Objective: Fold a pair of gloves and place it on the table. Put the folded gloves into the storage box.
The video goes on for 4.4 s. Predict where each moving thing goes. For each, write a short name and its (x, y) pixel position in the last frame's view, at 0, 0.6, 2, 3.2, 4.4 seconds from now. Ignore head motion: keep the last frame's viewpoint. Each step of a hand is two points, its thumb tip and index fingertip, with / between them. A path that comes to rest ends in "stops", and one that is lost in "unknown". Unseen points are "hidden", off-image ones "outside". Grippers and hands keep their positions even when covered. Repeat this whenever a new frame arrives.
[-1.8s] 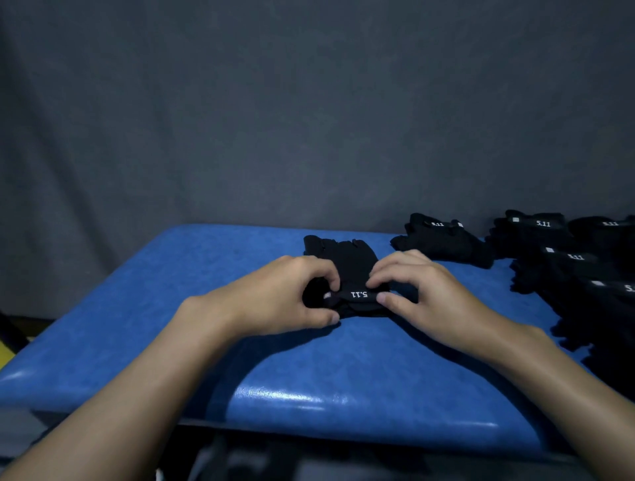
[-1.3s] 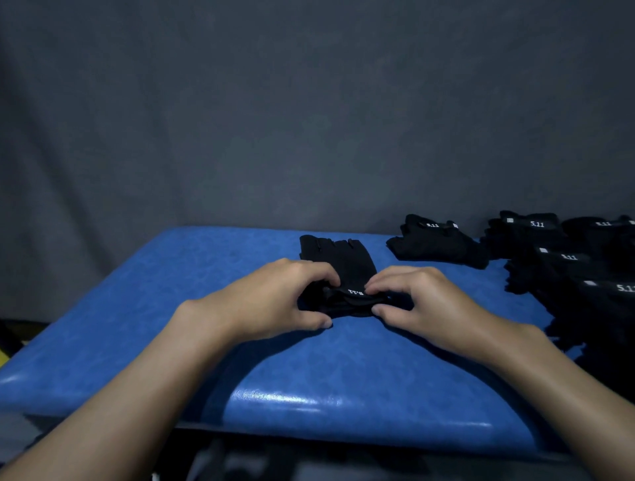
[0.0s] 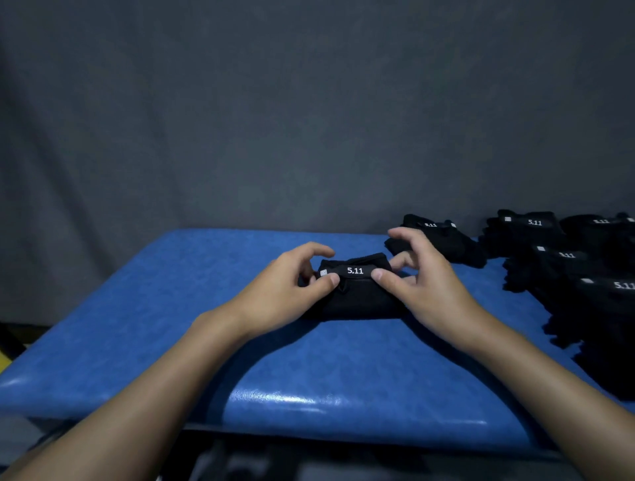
black 5.11 glove pair: (357, 289) (378, 288) (547, 275) outside outside
left hand: (335, 274)/(336, 254) (361, 300)/(355, 274) (588, 271)/(541, 238) outside outside
right hand: (373, 270)/(383, 232) (391, 302)/(392, 277) (588, 277)/(583, 260) outside outside

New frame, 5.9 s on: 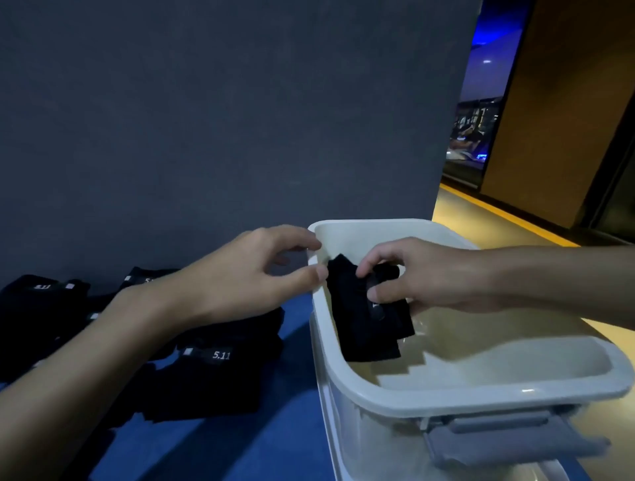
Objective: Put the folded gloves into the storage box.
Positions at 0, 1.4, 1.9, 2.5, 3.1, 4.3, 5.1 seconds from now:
black 5.11 glove pair: (367, 307) (358, 325) (363, 325) stops
black 5.11 glove pair: (205, 380) (205, 380) (205, 380) (205, 380) (207, 383) (210, 431) (178, 403)
left hand: (329, 269)/(327, 244) (322, 293)/(324, 238) (269, 253)/(284, 235) (74, 356)/(97, 322) (163, 394)/(188, 350) (199, 412)/(207, 347) (156, 380)/(176, 332)
right hand: (367, 296)/(355, 279) (361, 350)/(339, 298) (351, 282)/(333, 238) (99, 392)/(116, 365) (213, 394)/(230, 352) (196, 456)/(233, 374) (189, 402)/(202, 326)

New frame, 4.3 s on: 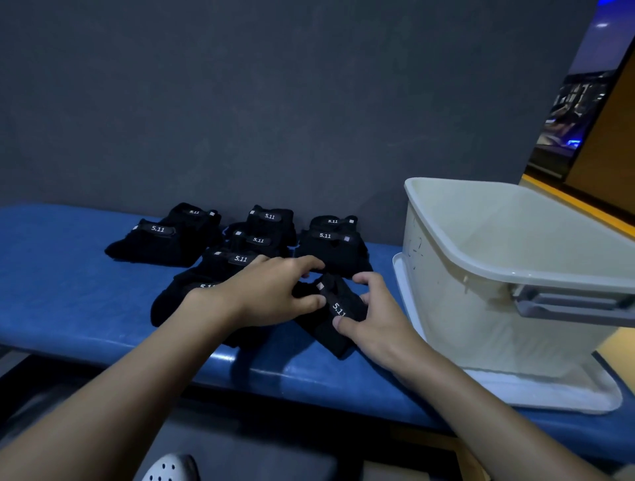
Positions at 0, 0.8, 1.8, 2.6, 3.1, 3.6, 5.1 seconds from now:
black 5.11 glove pair: (330, 311) (331, 273) (421, 151) (440, 131) (512, 154) (506, 232) (478, 268)
left hand: (327, 295)/(327, 258) (322, 255)/(333, 229) (397, 85)/(392, 71) (431, 88)/(408, 67) (494, 116)/(461, 86) (447, 192)/(440, 190) (442, 205)/(435, 200)
right hand: (327, 319)/(347, 277) (338, 274)/(352, 226) (445, 151)/(430, 147) (440, 139)/(441, 108) (508, 154)/(530, 93) (501, 225)/(492, 184) (481, 289)/(470, 262)

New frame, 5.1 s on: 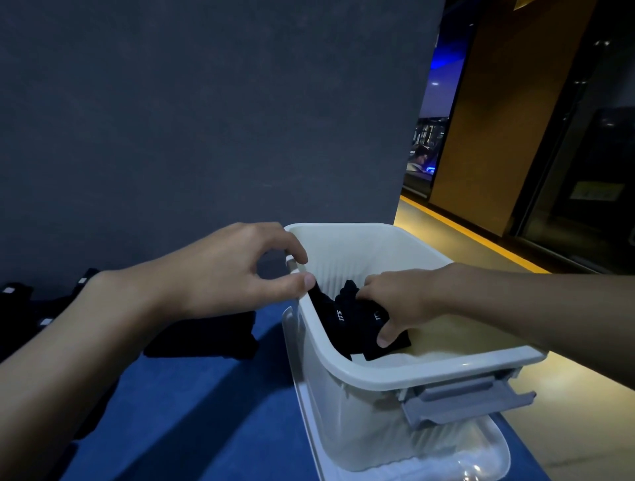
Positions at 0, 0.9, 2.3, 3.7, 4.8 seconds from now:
black 5.11 glove pair: outside outside outside hidden (392, 292)
left hand: (312, 277)/(311, 259) (225, 246)/(237, 247) outside (58, 295)/(54, 248) (331, 236)/(324, 244)
right hand: (375, 343)/(362, 309) (334, 284)/(319, 235) outside/(18, 479) (111, 280)/(111, 217) (372, 304)/(361, 248)

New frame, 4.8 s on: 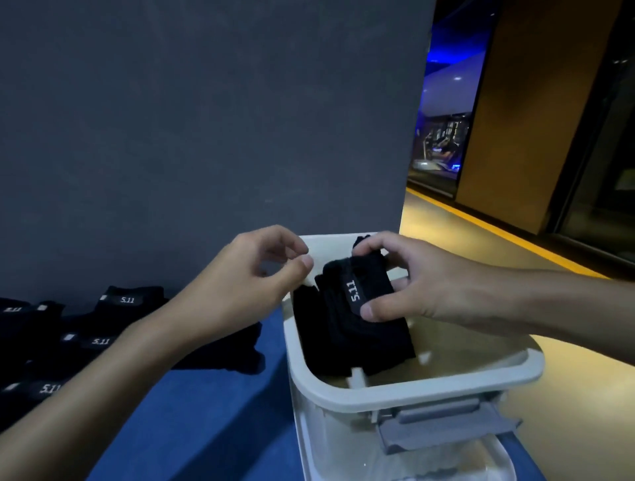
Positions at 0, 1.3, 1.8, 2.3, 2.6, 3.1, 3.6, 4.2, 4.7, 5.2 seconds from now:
black 5.11 glove pair: (365, 309) (347, 376) (343, 368) hidden hidden hidden hidden hidden hidden hidden
black 5.11 glove pair: (30, 399) (30, 399) (30, 399) (30, 399) (30, 399) (40, 415) (51, 439) (43, 453) (1, 399) (242, 229)
left hand: (315, 252)/(311, 258) (296, 277)/(308, 278) (292, 272)/(306, 271) (136, 292)/(151, 293) outside outside (7, 436)/(12, 402) (17, 441)/(31, 377) outside/(21, 275) (211, 187)/(196, 132)
right hand: (358, 319)/(348, 261) (327, 378)/(326, 333) (326, 343)/(328, 313) (228, 262)/(239, 260) (31, 319)/(58, 316) (25, 402)/(86, 367) (35, 437)/(75, 414) (28, 478)/(82, 396) outside/(12, 377) (244, 228)/(248, 203)

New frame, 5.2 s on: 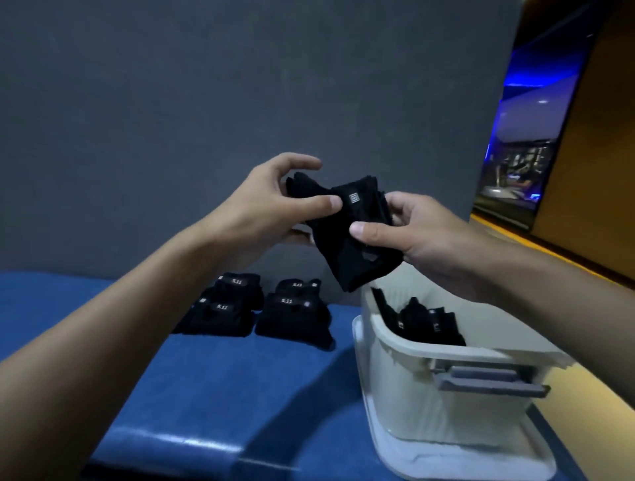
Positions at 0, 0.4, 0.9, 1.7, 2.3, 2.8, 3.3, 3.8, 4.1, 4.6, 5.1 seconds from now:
black 5.11 glove pair: (352, 230) (437, 262) (444, 294) (455, 356) (454, 362) (452, 361) (449, 353) hidden hidden hidden hidden
black 5.11 glove pair: (295, 319) (295, 319) (295, 319) (295, 319) (295, 319) (295, 319) (295, 319) (295, 319) (295, 319) (291, 317) (290, 333)
left hand: (337, 204)/(325, 169) (425, 237)/(419, 199) (434, 265)/(428, 232) (389, 271)/(395, 271) (381, 271)/(386, 271) (380, 271)/(386, 273) (334, 250)/(339, 256) (238, 287)/(245, 290) (222, 295)/(227, 297) (278, 304)/(280, 293) (283, 330)/(277, 325)
right hand: (352, 230)/(350, 215) (457, 243)/(438, 210) (452, 282)/(442, 263) (449, 360)/(431, 332) (458, 375)/(418, 337) (446, 362)/(417, 332) (395, 290)/(383, 275) (260, 273)/(262, 271) (257, 300)/(260, 305) (288, 330)/(325, 313) (293, 327)/(329, 315)

